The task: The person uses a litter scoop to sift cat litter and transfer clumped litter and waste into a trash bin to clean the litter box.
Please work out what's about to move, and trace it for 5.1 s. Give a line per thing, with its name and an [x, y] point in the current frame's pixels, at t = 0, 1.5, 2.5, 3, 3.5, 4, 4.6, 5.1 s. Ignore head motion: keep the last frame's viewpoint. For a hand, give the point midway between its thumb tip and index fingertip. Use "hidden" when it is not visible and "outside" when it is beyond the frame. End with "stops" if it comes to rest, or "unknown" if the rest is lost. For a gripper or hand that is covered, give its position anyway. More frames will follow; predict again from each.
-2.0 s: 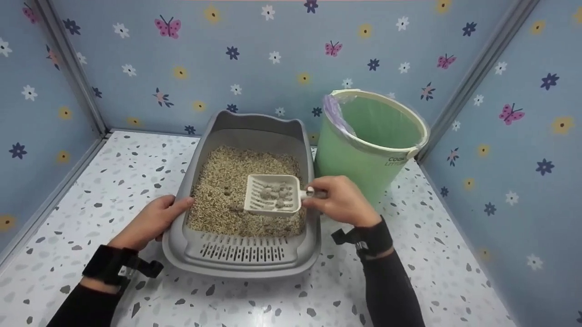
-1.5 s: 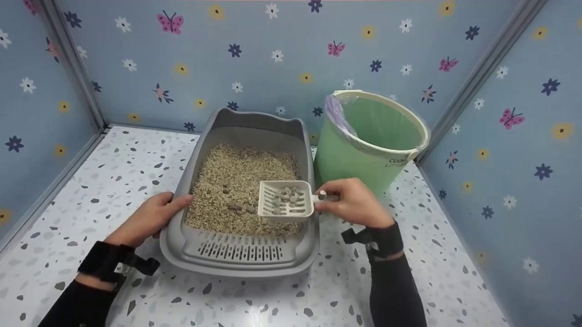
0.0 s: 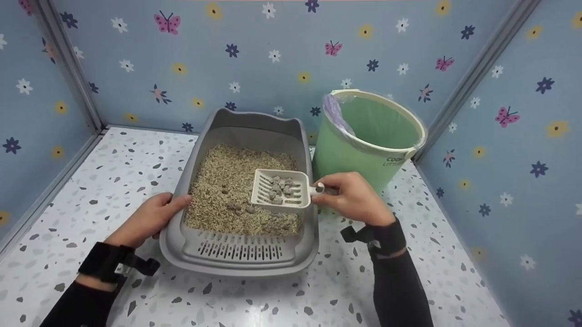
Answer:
white slotted litter scoop: [283, 189] [373, 114] [375, 102] [336, 105] [291, 177] [289, 203] [289, 207] [284, 209]
right hand: [306, 194] [389, 122] [395, 110] [358, 116] [316, 163] [292, 168] [287, 173] [280, 186]

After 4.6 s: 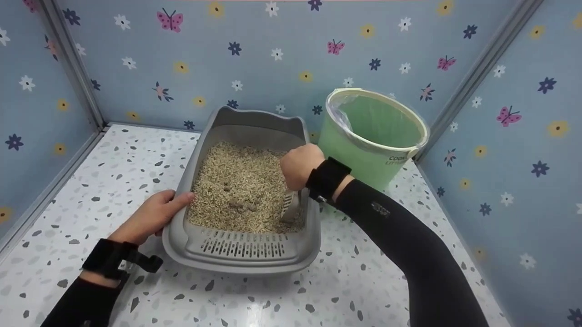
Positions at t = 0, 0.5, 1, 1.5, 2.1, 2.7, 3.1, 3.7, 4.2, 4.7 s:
white slotted litter scoop: [291, 205] [286, 207] [277, 210] [269, 210] [266, 209] [258, 207] [236, 208] [221, 206] stops
right hand: [290, 171] [283, 184] [279, 183] [275, 185] [278, 185] [273, 191] [261, 204] [242, 205] stops

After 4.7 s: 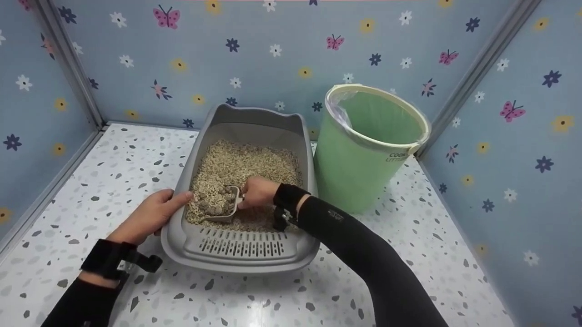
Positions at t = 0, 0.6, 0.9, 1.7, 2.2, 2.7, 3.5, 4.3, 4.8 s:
white slotted litter scoop: [219, 203] [220, 202] [220, 200] [214, 194] [217, 185] [223, 172] [236, 159] [257, 165] [274, 178]
right hand: [239, 199] [240, 198] [242, 195] [237, 192] [239, 188] [242, 181] [256, 170] [278, 175] [292, 183]

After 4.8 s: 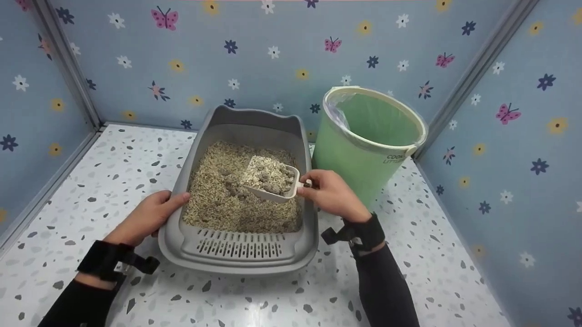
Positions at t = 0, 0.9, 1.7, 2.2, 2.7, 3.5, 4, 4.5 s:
white slotted litter scoop: [272, 179] [274, 183] [282, 184] [275, 185] [283, 193] [267, 192] [282, 192] [270, 197]

